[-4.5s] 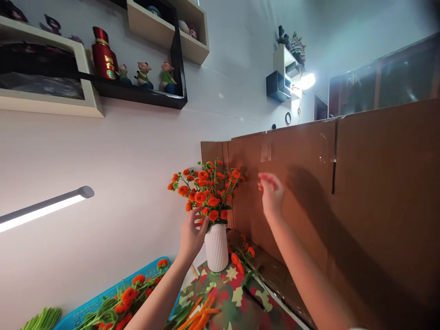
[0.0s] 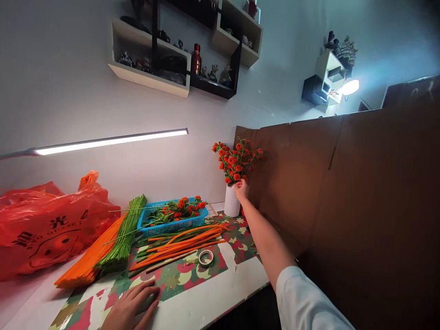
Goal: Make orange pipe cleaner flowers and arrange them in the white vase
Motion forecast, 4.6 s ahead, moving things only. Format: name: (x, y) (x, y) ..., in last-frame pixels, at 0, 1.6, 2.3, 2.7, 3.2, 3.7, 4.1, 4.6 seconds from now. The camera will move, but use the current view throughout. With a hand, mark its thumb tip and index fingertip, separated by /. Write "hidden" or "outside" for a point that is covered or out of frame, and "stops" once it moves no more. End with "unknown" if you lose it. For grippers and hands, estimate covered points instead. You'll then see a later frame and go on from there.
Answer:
orange pipe cleaner: hidden hidden hidden hidden hidden hidden (178, 226) (176, 240)

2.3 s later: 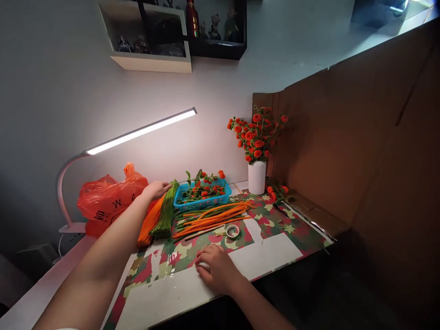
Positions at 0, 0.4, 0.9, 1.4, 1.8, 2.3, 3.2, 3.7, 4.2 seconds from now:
orange pipe cleaner: hidden hidden hidden hidden (202, 205) (203, 217) (196, 230) (150, 252) (146, 280)
orange pipe cleaner: hidden hidden hidden hidden (207, 221) (206, 227) (207, 239) (222, 195) (239, 237)
left hand: (173, 189)/(167, 196) (177, 201)/(178, 194) (197, 231)/(197, 235) (194, 222)/(195, 227) (187, 225)/(185, 234) (191, 241)/(184, 249) (180, 191)/(180, 195) (159, 190)/(160, 201) (198, 231)/(200, 227)
right hand: (198, 271)/(194, 270) (200, 270)/(196, 270) (204, 259)/(200, 261) (204, 260)/(200, 262) (208, 232)/(207, 227) (224, 195)/(217, 195) (177, 220)/(182, 216) (203, 191)/(204, 196) (203, 226)/(203, 232)

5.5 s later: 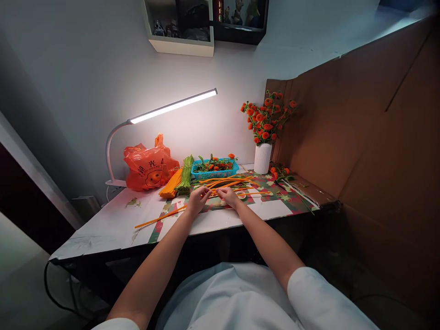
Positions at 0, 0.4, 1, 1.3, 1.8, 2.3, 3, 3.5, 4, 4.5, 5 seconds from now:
orange pipe cleaner: (170, 214) (173, 209) (173, 209) (172, 209) (173, 205) (174, 207) (173, 214) (163, 188) (173, 194) (182, 220) (157, 221)
orange pipe cleaner: (242, 194) (243, 195) (244, 196) (243, 191) (243, 190) (243, 190) (242, 187) (238, 179) (244, 171) (245, 173) (221, 192)
left hand: (212, 191)/(211, 195) (212, 191)/(212, 195) (212, 193)/(212, 196) (213, 195)/(212, 199) (212, 194)/(212, 195) (212, 194)/(212, 196) (213, 196)/(213, 197) (211, 189)/(213, 188) (212, 190)/(210, 194) (214, 201)/(208, 205) (200, 195)/(197, 199)

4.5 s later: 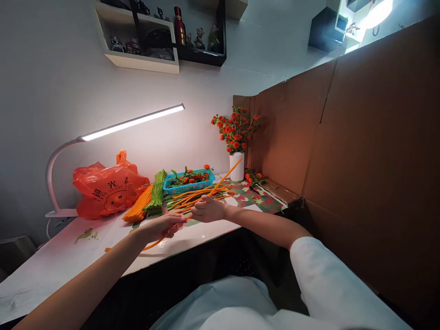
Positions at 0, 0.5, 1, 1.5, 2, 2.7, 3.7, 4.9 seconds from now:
orange pipe cleaner: (150, 247) (118, 254) (127, 249) (143, 232) (141, 229) (133, 229) (147, 231) (153, 243)
orange pipe cleaner: (219, 184) (195, 207) (210, 203) (212, 210) (216, 215) (228, 222) (220, 212) (213, 206)
left hand: (188, 218)/(182, 224) (171, 214)/(169, 219) (176, 216)/(176, 220) (184, 214)/(186, 216) (187, 220)/(189, 220) (183, 222)/(187, 224) (187, 219)/(190, 221) (187, 231)/(183, 235)
right hand: (194, 215)/(194, 217) (264, 192)/(266, 192) (269, 183)/(270, 182) (193, 208)/(198, 215) (191, 214)/(195, 223) (190, 221)/(194, 227) (196, 218)/(198, 223) (194, 222)/(197, 224)

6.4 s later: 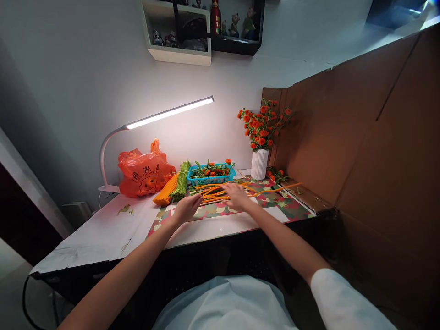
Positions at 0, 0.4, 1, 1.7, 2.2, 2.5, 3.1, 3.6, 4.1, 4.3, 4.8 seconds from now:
orange pipe cleaner: (217, 200) (222, 201) (225, 201) (225, 202) (227, 200) (228, 201) (227, 202) (227, 200) stops
thin wooden stick: hidden hidden (206, 183) (205, 186) (216, 192) (219, 205) (220, 226) (222, 216) (223, 218) (221, 215) (213, 206)
left hand: (202, 200)/(201, 205) (204, 205)/(204, 207) (204, 195)/(204, 196) (202, 196)/(202, 196) (204, 202)/(204, 201) (206, 210)/(206, 209) (207, 217)/(207, 217) (207, 215)/(207, 211) (207, 215)/(205, 216) (208, 212)/(207, 212) (204, 202)/(199, 199)
right hand: (224, 199)/(221, 188) (218, 191)/(216, 194) (210, 199)/(210, 202) (209, 201)/(209, 205) (209, 199)/(209, 203) (208, 202)/(209, 205) (206, 206)/(209, 208) (206, 204)/(210, 205) (205, 206)/(210, 207) (205, 203)/(209, 205) (204, 202)/(206, 205)

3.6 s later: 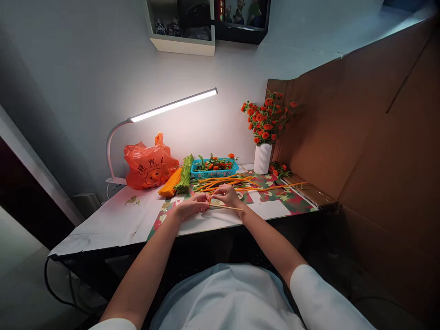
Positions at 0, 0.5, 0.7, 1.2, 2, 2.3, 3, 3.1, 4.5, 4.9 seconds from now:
orange pipe cleaner: (278, 187) (274, 183) (266, 180) (275, 188) stops
thin wooden stick: (225, 207) (226, 210) (223, 207) (215, 198) (217, 182) (219, 184) (221, 185) (221, 185) (220, 180) (222, 178)
left hand: (210, 206)/(210, 203) (210, 207)/(208, 208) (211, 203)/(210, 204) (207, 194)/(202, 191) (207, 192)/(202, 190) (208, 193)/(203, 192) (210, 192)/(208, 194) (210, 193)/(208, 194) (211, 194)/(211, 199) (215, 197)/(211, 194)

